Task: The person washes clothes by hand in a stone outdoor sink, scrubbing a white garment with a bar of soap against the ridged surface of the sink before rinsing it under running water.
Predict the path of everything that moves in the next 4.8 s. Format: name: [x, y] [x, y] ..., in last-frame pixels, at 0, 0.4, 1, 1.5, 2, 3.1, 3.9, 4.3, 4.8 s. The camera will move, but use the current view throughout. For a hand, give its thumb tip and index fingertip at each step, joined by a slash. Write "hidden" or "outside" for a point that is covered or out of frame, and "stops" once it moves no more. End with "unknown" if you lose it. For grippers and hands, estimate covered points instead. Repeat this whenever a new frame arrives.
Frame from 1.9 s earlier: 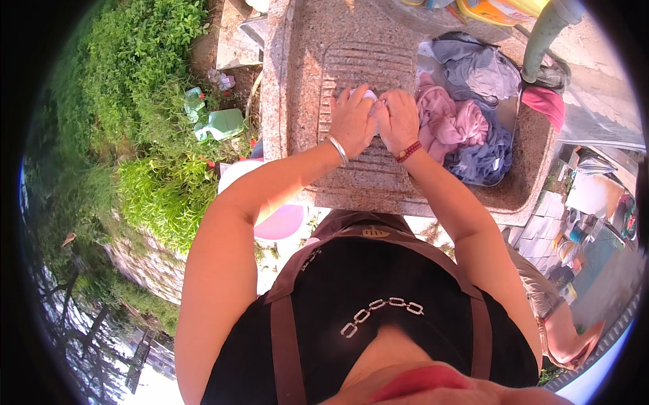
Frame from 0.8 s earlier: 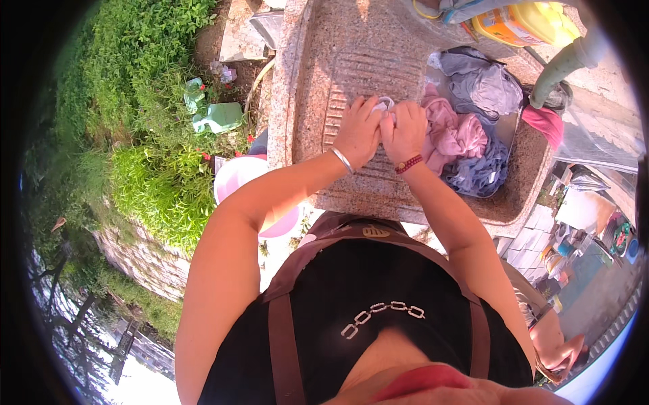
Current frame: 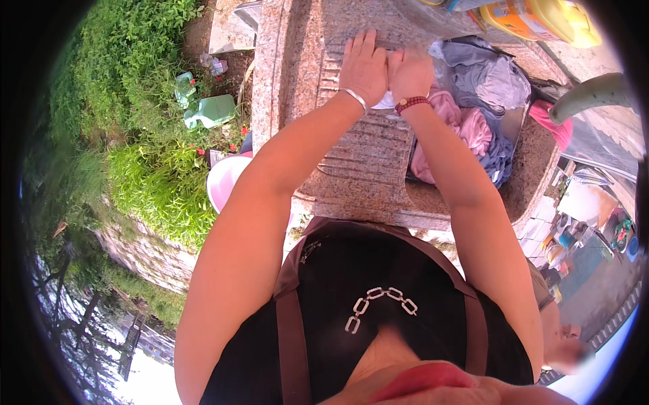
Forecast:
white garment: [385, 86] [381, 117] [378, 114] [386, 112] [385, 87] [373, 86] [373, 96] [374, 111] [375, 116]
left hand: [385, 66]/[380, 56] [381, 121]/[382, 108] [379, 117]/[380, 110] [382, 114]/[382, 104] [388, 72]/[376, 55] [325, 68]/[314, 58] [370, 61]/[361, 51] [370, 86]/[364, 72] [372, 108]/[367, 96]
right hand: [397, 56]/[401, 57] [385, 108]/[389, 108] [382, 112]/[387, 114] [386, 116]/[390, 118] [400, 55]/[407, 49] [436, 72]/[431, 56] [383, 54]/[390, 59] [374, 75]/[383, 75] [378, 93]/[383, 92]

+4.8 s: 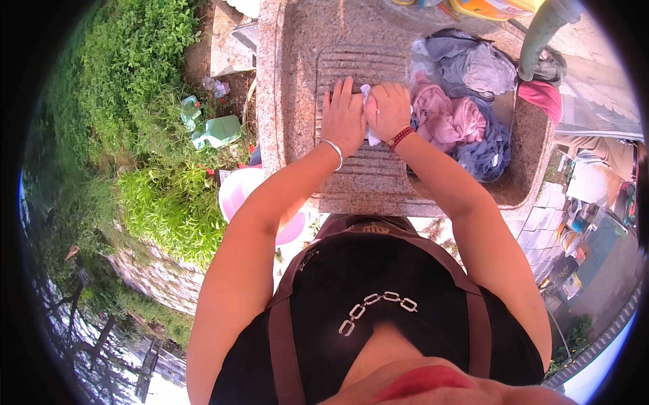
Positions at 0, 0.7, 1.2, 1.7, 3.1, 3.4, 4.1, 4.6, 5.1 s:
white garment: [368, 113] [378, 95] [378, 95] [378, 95] [378, 95] [378, 95] [371, 95] [370, 99] [401, 125]
faucet spout with green hose: [538, 36] [538, 36] [512, 6] [521, 16] [510, 37] [510, 37] hidden hidden hidden
left hand: [367, 109]/[360, 98] [357, 78]/[344, 70] [356, 81]/[344, 71] [356, 81]/[346, 71] [361, 78]/[349, 67] [363, 77]/[351, 67] [364, 81]/[351, 68] [346, 114]/[340, 103] [263, 96]/[250, 97]
right hand: [370, 94]/[374, 92] [555, 35]/[541, 23] outside [485, 3]/outside unknown

